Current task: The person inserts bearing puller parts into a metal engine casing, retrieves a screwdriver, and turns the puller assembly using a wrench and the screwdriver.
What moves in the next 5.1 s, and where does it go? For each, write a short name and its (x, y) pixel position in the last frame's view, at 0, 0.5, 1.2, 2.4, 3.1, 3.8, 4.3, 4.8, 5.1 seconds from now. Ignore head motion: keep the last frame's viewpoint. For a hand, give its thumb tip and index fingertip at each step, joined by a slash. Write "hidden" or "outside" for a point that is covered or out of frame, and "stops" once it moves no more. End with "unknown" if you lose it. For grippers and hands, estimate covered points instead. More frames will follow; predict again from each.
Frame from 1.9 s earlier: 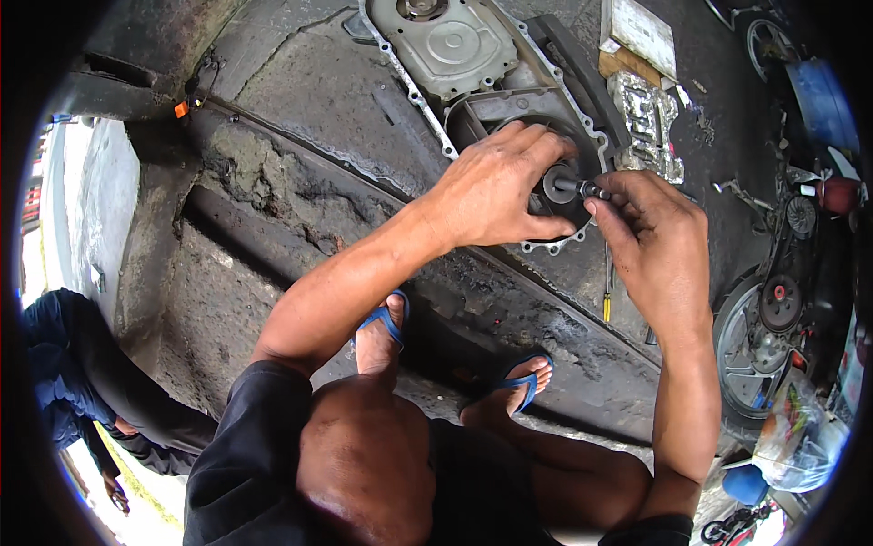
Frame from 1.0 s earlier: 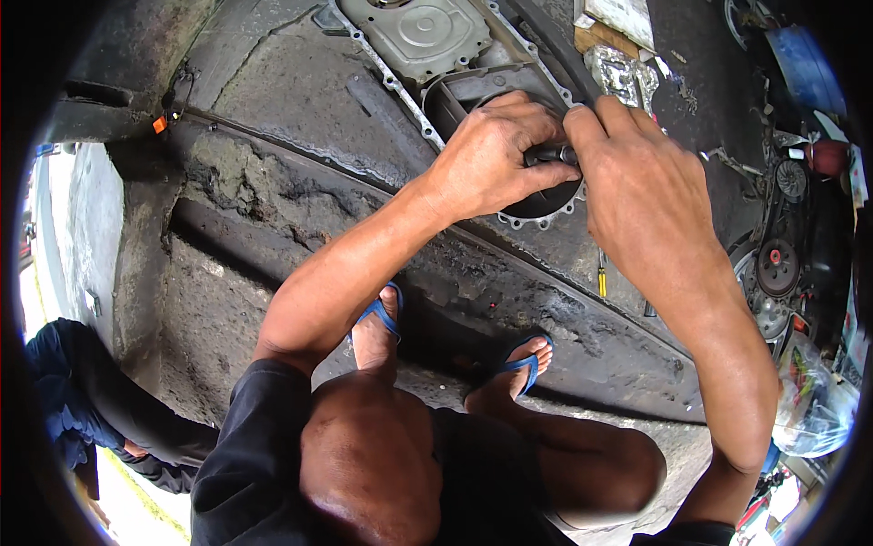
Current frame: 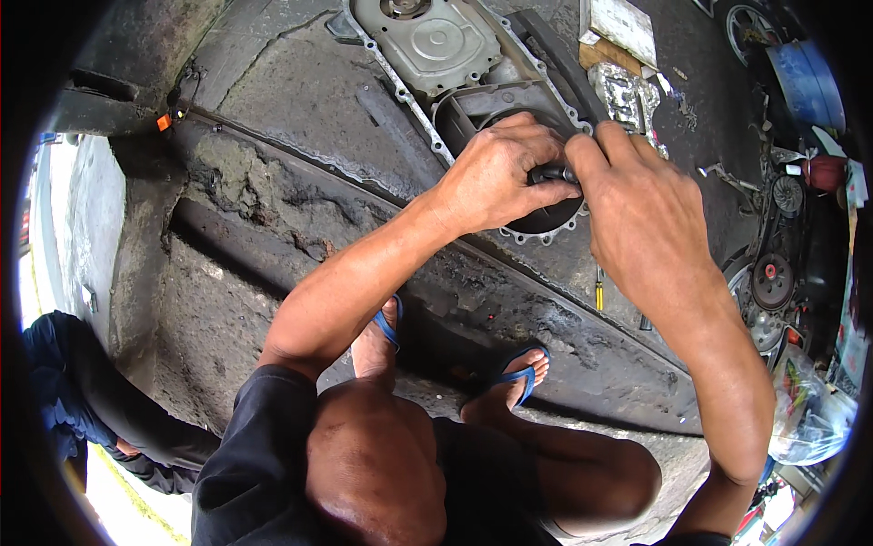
left hand: (563, 192)/(558, 162) (560, 196)/(562, 170) (551, 191)/(554, 163) (548, 192)/(551, 164) (545, 197)/(553, 169) (549, 198)/(554, 167) stops
right hand: (587, 179)/(602, 163) (590, 193)/(606, 183) (574, 188)/(595, 172) (580, 191)/(602, 185) (578, 201)/(600, 190) (564, 178)/(589, 178) (580, 186)/(610, 179) (573, 187)/(593, 179) (574, 182)/(606, 194)

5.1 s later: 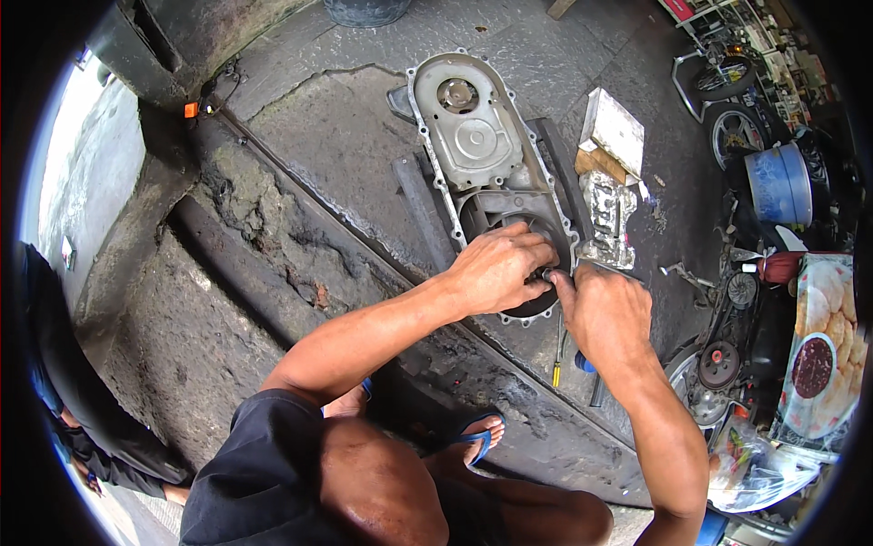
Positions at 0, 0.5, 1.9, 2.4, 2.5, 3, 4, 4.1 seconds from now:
left hand: (539, 285)/(546, 260) (538, 283)/(543, 261) (507, 254)/(506, 245) (531, 281)/(545, 238) (517, 279)/(526, 241) (508, 272)/(490, 249) (520, 256)/(519, 238) (521, 257)/(519, 239)
right hand: (561, 280)/(583, 291) (556, 280)/(579, 276) (574, 275)/(582, 271) (579, 283)/(588, 279) (575, 283)/(583, 277) (573, 285)/(580, 277) (561, 291)/(566, 278) (560, 291)/(565, 279)

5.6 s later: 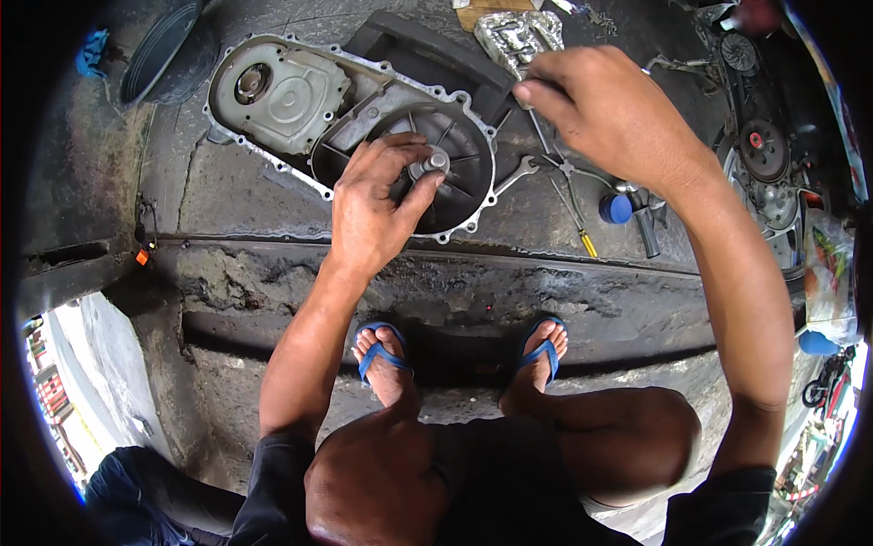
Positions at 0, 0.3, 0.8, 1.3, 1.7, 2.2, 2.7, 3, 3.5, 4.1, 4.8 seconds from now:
screwdriver with dark red handle: (502, 123) (502, 123) (525, 136) (501, 277) (454, 326) (387, 321) (301, 320) (259, 294) (271, 272) (314, 276) (305, 250)
offset ring wrench: hidden (607, 132) (607, 132) (607, 132) (618, 120) (556, 120) (523, 113) (509, 93) (507, 90) (528, 120) (522, 214)
left hand: (436, 178)/(426, 150) (396, 193)/(384, 162) (470, 305)/(467, 299) (504, 303)/(502, 300) (473, 351)/(480, 322) (430, 348)/(439, 327) (394, 346)/(402, 312) (380, 325)/(387, 291) (404, 303)/(404, 267) (433, 300)/(435, 271) (437, 271)/(445, 254)
right hand: (530, 99)/(546, 98) (575, 175)/(584, 170) (489, 163)/(507, 158) (591, 168)/(598, 157) (619, 124)/(623, 113) (569, 130)/(577, 119) (524, 126)/(528, 111) (507, 114)/(516, 98) (506, 110)/(516, 93) (519, 133)/(538, 123) (521, 200)/(527, 219)

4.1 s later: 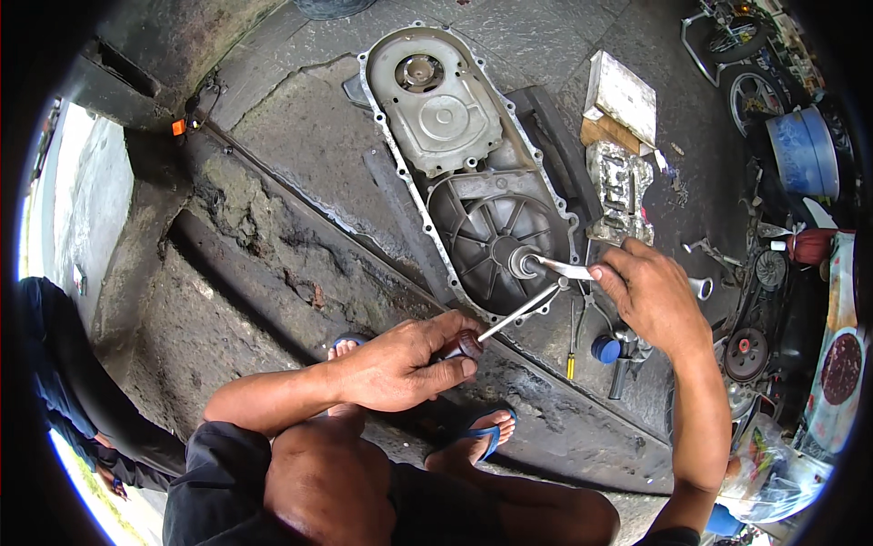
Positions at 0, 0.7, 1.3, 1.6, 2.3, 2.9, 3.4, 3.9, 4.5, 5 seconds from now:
metal engine casing: (468, 169) (468, 169) (468, 169) (468, 169) (468, 169) (497, 167) (495, 171) (555, 210) (550, 207) (547, 202)
bearing puller assembly: (533, 265) (542, 264) (536, 271) (531, 271) (538, 272) (542, 269) (541, 265) (530, 293) (525, 283) (526, 287)
screwdriver with dark red handle: (476, 340) (493, 321) (493, 309) (486, 309) (488, 315) (508, 315) (517, 290) (603, 279) (544, 301) (555, 286)
offset ring wrench: (617, 276) (576, 340) (587, 315) (585, 301) (601, 288) (526, 342) (619, 291) (562, 372) (527, 388) (602, 306)
left hand: (474, 368)/(477, 342) (497, 351)/(497, 335) (513, 352)/(509, 335) (512, 356)/(500, 351) (528, 344)/(521, 343) (536, 351)/(532, 345) (520, 344)/(526, 297) (528, 352)/(542, 313) (539, 331)/(553, 292) (580, 322)/(565, 320)
right hand: (597, 274)/(610, 271) (567, 321)/(559, 335) (584, 307)/(579, 327) (572, 302)/(574, 321) (585, 296)/(592, 311) (547, 332)/(525, 348) (582, 299)/(596, 313) (525, 354)/(514, 373) (540, 348)/(520, 357) (575, 323)/(574, 332)

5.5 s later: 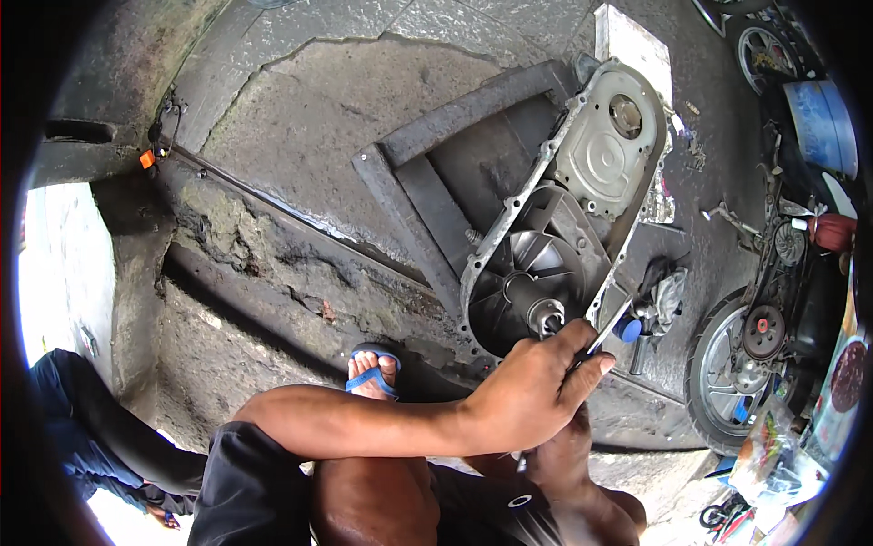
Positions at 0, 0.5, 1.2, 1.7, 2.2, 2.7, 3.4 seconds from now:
metal engine casing: (570, 212) (552, 226) (552, 230) (570, 233) (595, 229) (594, 227) (578, 233)
offset ring wrench: (539, 396) (630, 338) (634, 322) (565, 406) (608, 369) (628, 333) (629, 341)
left hand: (607, 364)/(588, 356) (611, 361)/(594, 348) (612, 348)/(598, 339) (615, 352)/(588, 361) (601, 350)/(581, 364) (601, 346)/(574, 363) (607, 352)/(590, 357)
right hand: (530, 410)/(536, 388) (598, 342)/(591, 335) (608, 333)/(608, 328) (578, 376)/(554, 387) (574, 346)/(577, 351) (583, 338)/(591, 337) (597, 349)/(601, 344)

